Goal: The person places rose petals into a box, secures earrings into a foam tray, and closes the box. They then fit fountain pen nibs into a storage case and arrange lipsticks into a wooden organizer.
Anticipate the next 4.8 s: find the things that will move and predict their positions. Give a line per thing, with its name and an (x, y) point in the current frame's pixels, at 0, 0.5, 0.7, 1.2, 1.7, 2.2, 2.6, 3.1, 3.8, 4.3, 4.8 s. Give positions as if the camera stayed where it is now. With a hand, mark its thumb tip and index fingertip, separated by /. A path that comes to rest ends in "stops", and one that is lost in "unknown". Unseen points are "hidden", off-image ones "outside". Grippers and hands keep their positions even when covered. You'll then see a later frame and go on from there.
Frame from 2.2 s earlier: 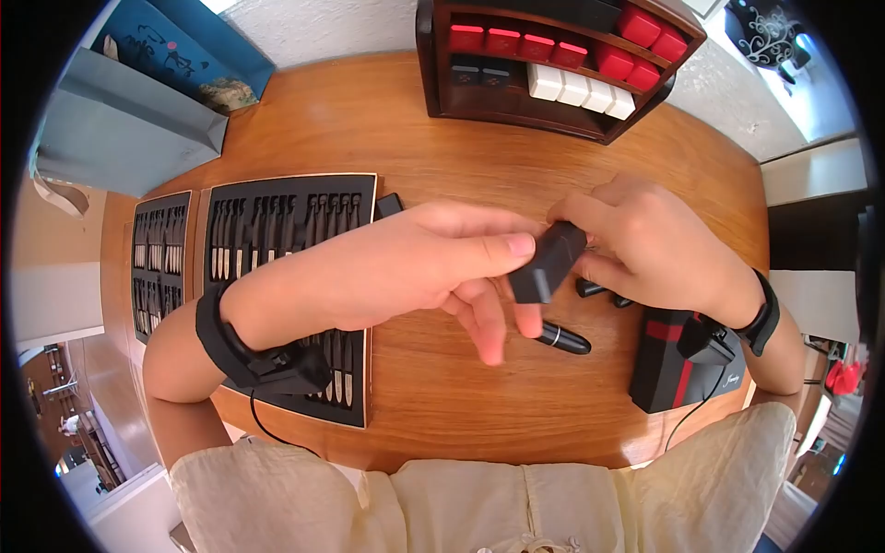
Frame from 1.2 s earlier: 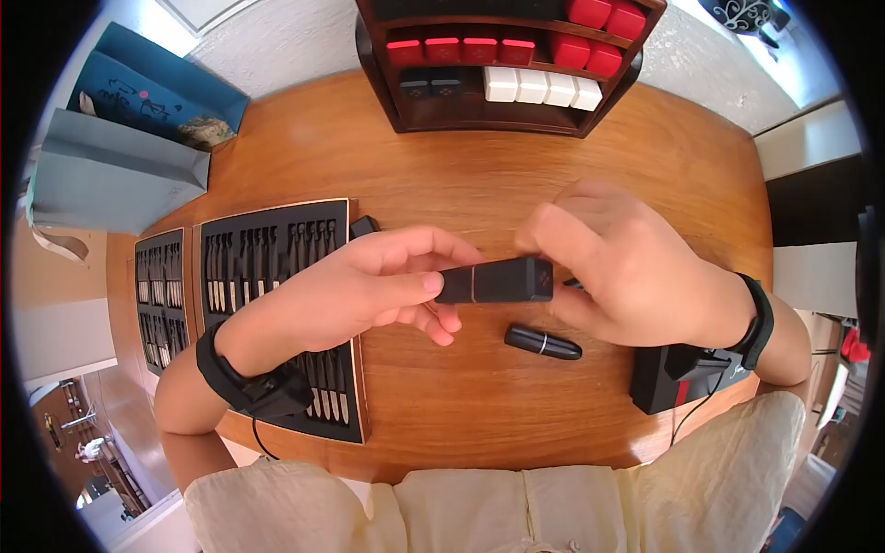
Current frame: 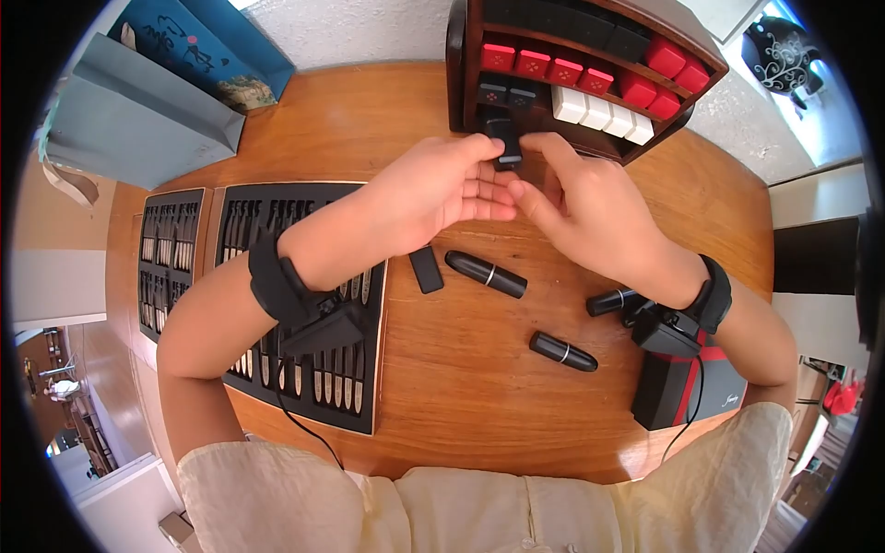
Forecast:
square black lipstick: (502, 141) (489, 121) stops
square black lipstick: (425, 265) (425, 265) (425, 265) (425, 265) (433, 262) (490, 253) (497, 228) (551, 212) (537, 157) (516, 132) (512, 123)
left hand: (506, 144)/(514, 168) (504, 131)/(517, 147) (505, 128)/(520, 146) (488, 142)/(509, 151) (401, 252)/(427, 232) (444, 248)/(469, 230) (483, 250)/(497, 211) (526, 244)/(534, 210) (549, 197)/(512, 210) (521, 160)/(499, 176) (514, 135)/(495, 175)
right hand: (520, 190)/(535, 157) (523, 181)/(518, 117) (519, 177)/(519, 121) (518, 180)/(517, 111) (567, 217)/(564, 215) (564, 241)/(558, 242) (519, 241)/(508, 209) (539, 208)/(509, 166) (555, 190)/(539, 125) (545, 200)/(537, 132) (531, 201)/(532, 121)

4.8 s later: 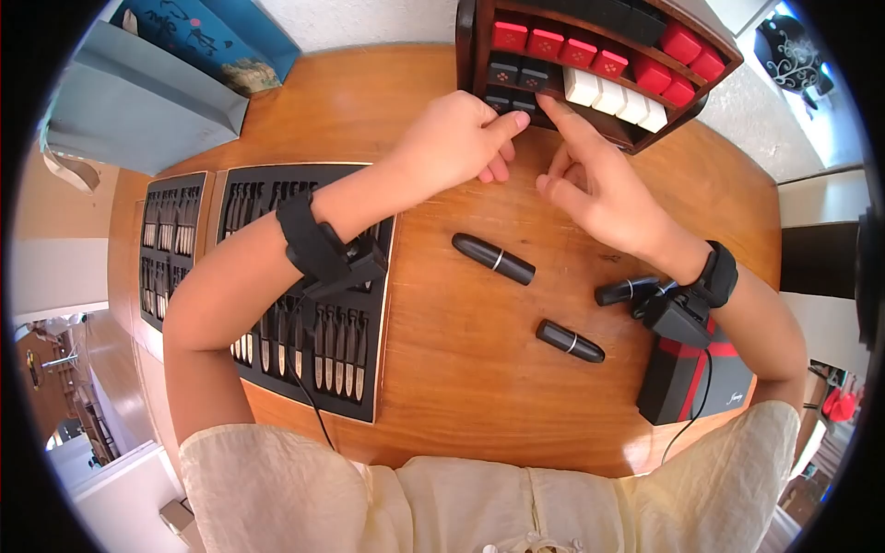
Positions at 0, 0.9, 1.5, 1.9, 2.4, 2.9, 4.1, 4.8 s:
black bullet-shaped lipstick: (494, 259) (511, 255) (601, 171) (634, 143) (632, 140) stops
black bullet-shaped lipstick: (626, 290) (630, 294) (635, 240) (641, 234) (637, 233) (629, 215) (620, 134) (619, 130)
left hand: (525, 118)/(504, 159) (470, 254)/(480, 228) (594, 193)/(586, 209) (641, 151)/(635, 167) (637, 136)/(636, 165) (598, 232)/(585, 217) (618, 147)/(593, 169) (611, 205)/(584, 213)
right hand: (541, 185)/(543, 104) (630, 312)/(630, 272) (631, 255)/(637, 236) (643, 246)/(648, 230) (637, 247)/(643, 231) (616, 219)/(614, 228) (676, 257)/(663, 247) (669, 305)/(659, 286)

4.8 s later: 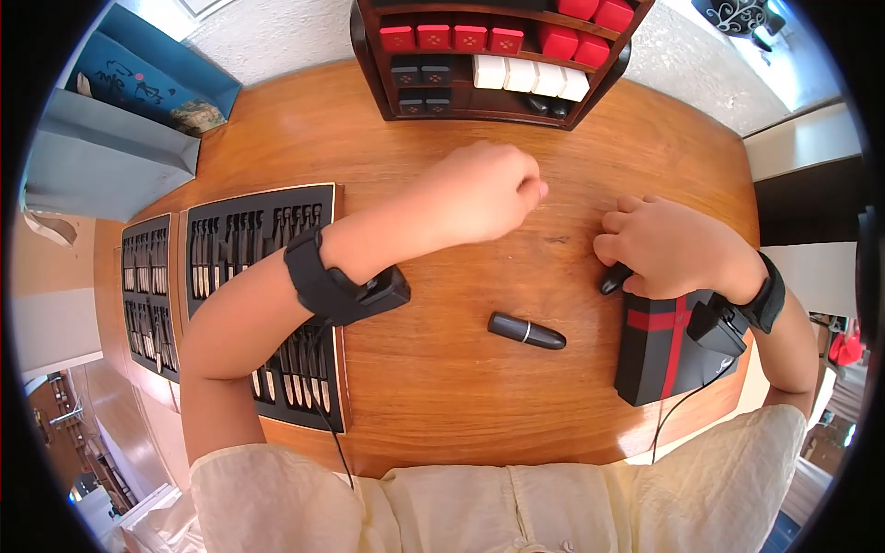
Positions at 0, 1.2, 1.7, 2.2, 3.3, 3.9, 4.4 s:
black bullet-shaped lipstick: (615, 278) (526, 157) (518, 113) (519, 101) stops
black bullet-shaped lipstick: (527, 330) (483, 243) (461, 136) (466, 135) (487, 116) (530, 100) (542, 62)
left hand: (546, 185)/(522, 198) (470, 314)/(480, 293) (446, 194)/(481, 170) (444, 185)/(477, 163) (458, 145)/(495, 123) (485, 144)/(539, 131) (504, 111)/(561, 89)
right hand: (632, 278)/(618, 260) (563, 202)/(560, 199) (535, 149)/(532, 139) (531, 138)/(507, 102) (578, 193)/(581, 185) (574, 170)/(583, 164) (569, 129)/(546, 94)

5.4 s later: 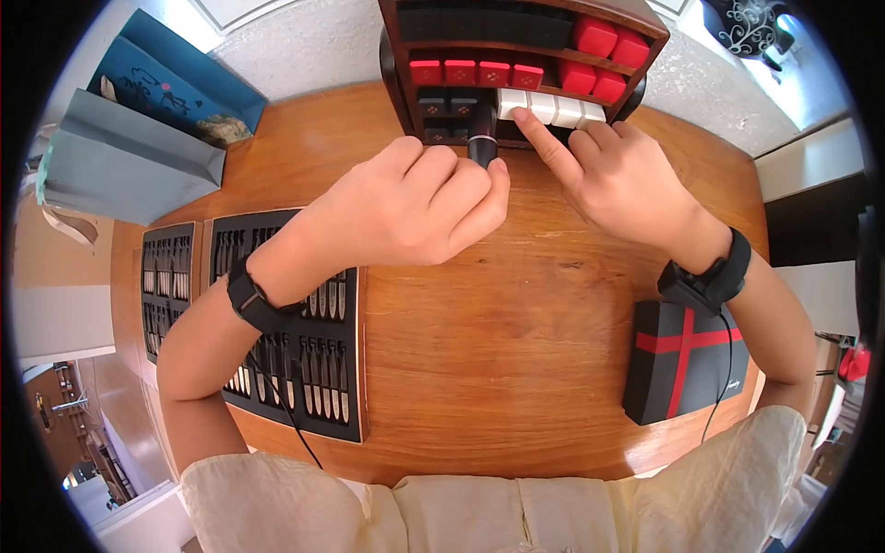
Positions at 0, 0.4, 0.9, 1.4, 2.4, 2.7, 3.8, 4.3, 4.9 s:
black bullet-shaped lipstick: (483, 135) (486, 132) (492, 174) (506, 135) stops
left hand: (458, 174)/(491, 165) (462, 171)/(493, 164) (467, 202)/(490, 199) (469, 162)/(515, 139) (482, 157)/(502, 136) (477, 157)/(505, 136) (404, 130)/(401, 78) (393, 123)/(397, 84) (403, 116)/(395, 85)
right hand: (581, 165)/(520, 112) (579, 166)/(525, 113) (587, 201)/(554, 166) (582, 205)/(583, 192) (588, 195)/(596, 191) (596, 196)/(604, 193) (617, 138)/(624, 120) (615, 137)/(631, 133) (615, 138)/(623, 123)

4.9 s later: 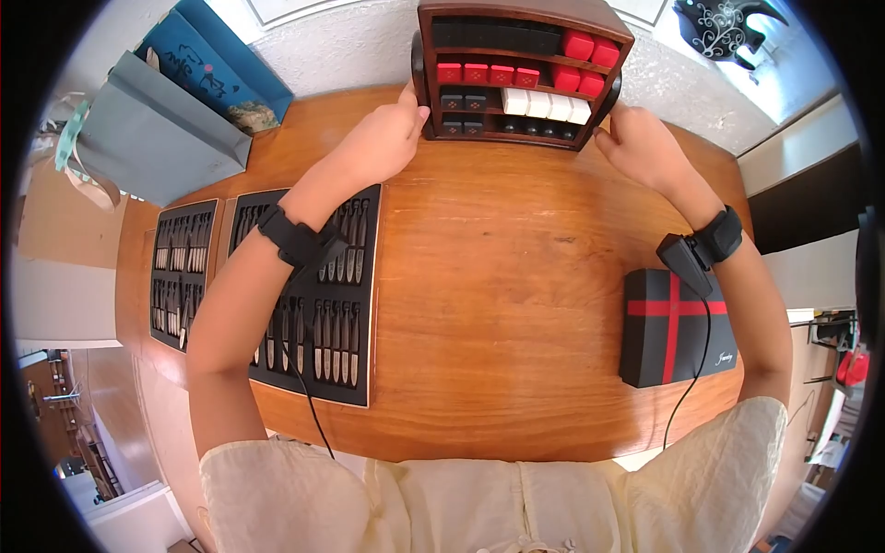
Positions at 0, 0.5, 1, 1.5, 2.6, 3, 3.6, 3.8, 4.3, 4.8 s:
left hand: (422, 109)/(415, 86) (314, 158)/(299, 174) (288, 236)/(291, 231) (311, 264)/(298, 267) (351, 269)/(313, 262) (342, 248)/(326, 244) (352, 244)/(322, 265) (358, 255)/(326, 269) (368, 258)/(341, 276) (378, 262)/(354, 274)
right hand: (599, 130)/(606, 119) (628, 215)/(633, 195) (619, 272)/(626, 255) (537, 267)/(539, 247) (392, 259)/(384, 211) (374, 278)/(391, 226) (373, 282)/(403, 233) (373, 282)/(405, 249) stops

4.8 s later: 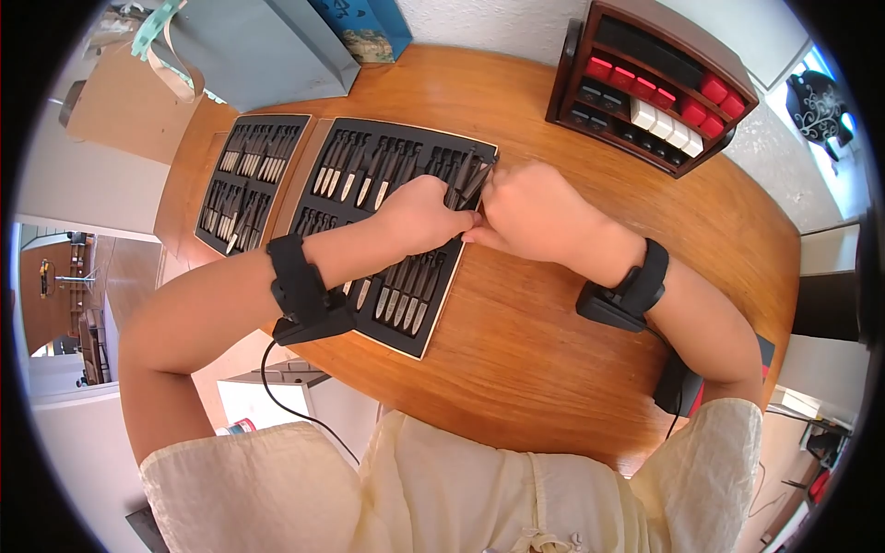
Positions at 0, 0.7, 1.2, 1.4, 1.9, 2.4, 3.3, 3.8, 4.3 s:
bunch of pen nibs: (467, 188) (539, 233) (564, 269) stops
bunch of pen nibs: (391, 174) (391, 174) (391, 174) (391, 174) (389, 177) (404, 180) (504, 207) (546, 254) (546, 254)
left hand: (476, 221)/(445, 225) (556, 276)/(524, 292) (408, 167)/(392, 172) (390, 189)/(359, 188) (390, 192)/(372, 192) (401, 205)/(380, 204) (499, 235)/(482, 235) (443, 221)/(440, 228) (386, 254)/(378, 274)
right hand: (472, 236)/(509, 216) (598, 207)/(606, 196) (602, 228)/(607, 209) (546, 198)/(554, 183) (469, 182)/(484, 148) (467, 185)/(489, 160) (566, 178)/(529, 145) (527, 174)/(512, 144) (486, 189)/(493, 148)

